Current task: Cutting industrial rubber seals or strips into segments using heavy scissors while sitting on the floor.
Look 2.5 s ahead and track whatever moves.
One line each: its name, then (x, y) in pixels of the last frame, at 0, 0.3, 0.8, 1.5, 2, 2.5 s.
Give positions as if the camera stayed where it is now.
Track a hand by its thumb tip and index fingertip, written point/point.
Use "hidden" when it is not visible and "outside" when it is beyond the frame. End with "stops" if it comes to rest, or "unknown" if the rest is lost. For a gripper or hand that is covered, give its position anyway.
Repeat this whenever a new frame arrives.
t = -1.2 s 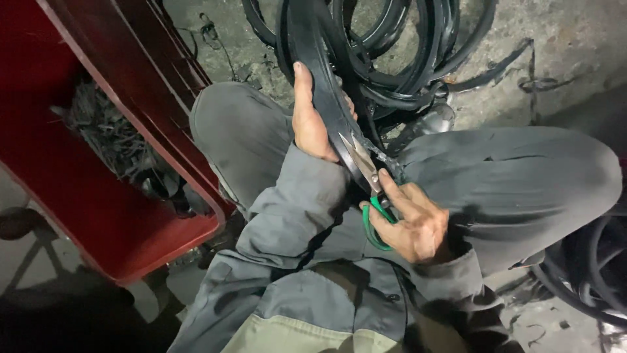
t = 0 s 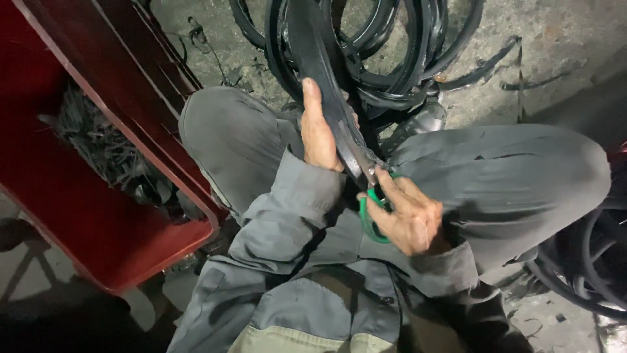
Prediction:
green-handled scissors: (370, 185) (372, 183) (373, 182) (373, 184) (371, 199) (367, 193)
wide black rubber seal ring: (319, 69) (320, 64) (326, 66) (326, 76) (322, 92) (323, 87)
left hand: (304, 83)/(344, 97) (304, 80)/(348, 95) (314, 82)/(355, 98) (296, 74)/(340, 86) (286, 69)/(330, 89) (295, 76)/(340, 93)
right hand: (362, 199)/(377, 166) (364, 208)/(372, 193) (368, 204)/(364, 193) (365, 201)/(368, 190) (365, 208)/(376, 183) (362, 201)/(376, 179)

